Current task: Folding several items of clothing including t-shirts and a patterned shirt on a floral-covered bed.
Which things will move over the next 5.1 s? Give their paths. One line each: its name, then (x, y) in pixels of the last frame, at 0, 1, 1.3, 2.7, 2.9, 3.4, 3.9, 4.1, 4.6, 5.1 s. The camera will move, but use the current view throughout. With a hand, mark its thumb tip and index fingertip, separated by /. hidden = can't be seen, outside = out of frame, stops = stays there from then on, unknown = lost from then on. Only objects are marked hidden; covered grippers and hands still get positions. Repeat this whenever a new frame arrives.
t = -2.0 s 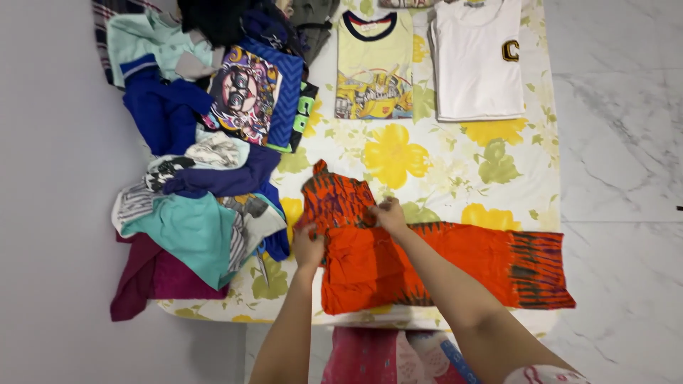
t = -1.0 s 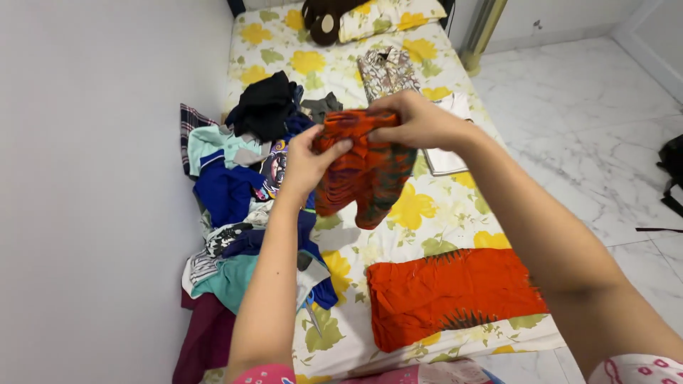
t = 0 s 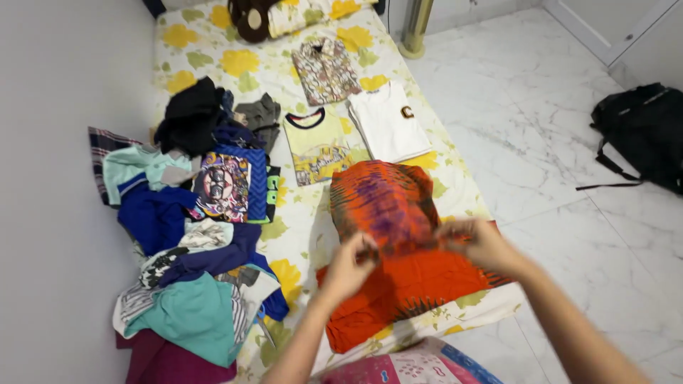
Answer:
orange tie-dye shorts with green and purple stripes: (384, 205) (396, 248) (397, 239) (393, 242) (393, 245) (403, 220) (457, 279) (467, 290) (490, 237) (482, 268)
left hand: (373, 259)/(373, 250) (383, 295)/(368, 285) (377, 261)/(374, 253) (362, 271)/(364, 271) (370, 280)/(365, 272) (359, 243)/(357, 235) (390, 284)/(389, 281) (408, 287)/(408, 287) (451, 261)/(446, 255) (459, 318)/(455, 306)
right hand: (445, 247)/(437, 240) (426, 282)/(431, 275) (420, 252)/(419, 255) (435, 276)/(430, 258) (434, 281)/(434, 270) (445, 209)/(453, 214) (515, 264)/(523, 270) (533, 278)/(546, 281) (551, 244)/(558, 236) (527, 277)/(539, 269)

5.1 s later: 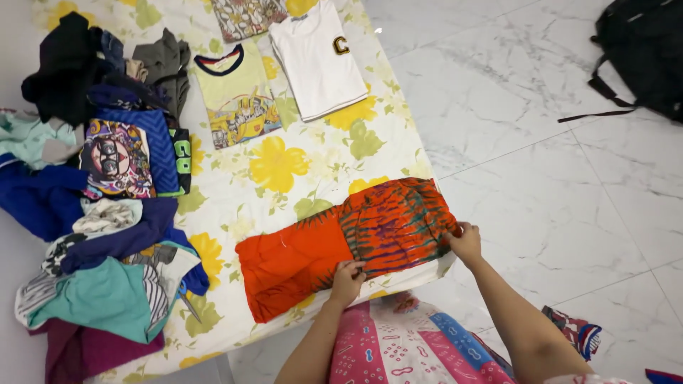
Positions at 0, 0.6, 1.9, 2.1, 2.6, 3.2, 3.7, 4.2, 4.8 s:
orange tie-dye shirt with buttons: (326, 250) (326, 250) (287, 263) (283, 263) (237, 269) (269, 249) stops
left hand: (365, 275)/(363, 264) (371, 278)/(368, 271) (253, 285)/(240, 273) (248, 287)/(232, 272) (192, 246)/(238, 232) (238, 267)/(232, 272) (242, 259)/(240, 262) (226, 228)/(228, 229) (258, 272)/(256, 267)
right hand: (442, 232)/(458, 223) (434, 225)/(433, 215) (337, 256)/(345, 248) (319, 254)/(329, 245) (266, 308)/(253, 296) (315, 290)/(316, 279) (324, 266)/(330, 266) (326, 267)/(329, 269) (310, 264)/(318, 265)

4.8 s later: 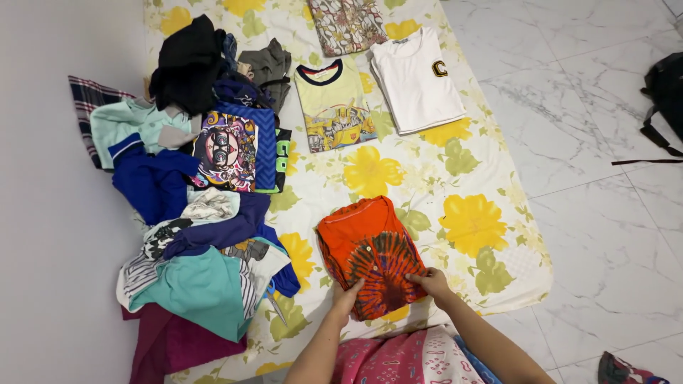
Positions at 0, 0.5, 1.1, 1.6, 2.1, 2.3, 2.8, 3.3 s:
orange tie-dye shirt with buttons: (371, 257) (379, 269) (443, 210) (450, 163) (455, 171) (458, 170) (458, 100) (418, 74)
left hand: (361, 278)/(349, 274) (359, 287)/(360, 285) (407, 193)/(417, 193) (425, 185)/(422, 186) (427, 174)/(411, 179) (440, 148)/(427, 149) (417, 81)/(413, 92) (397, 95)/(385, 109)
right hand: (408, 275)/(415, 277) (419, 288)/(414, 286) (483, 204)/(476, 199) (493, 188)/(486, 191) (488, 161)/(482, 167) (474, 147)/(466, 153) (479, 85)/(471, 85) (449, 81)/(453, 89)

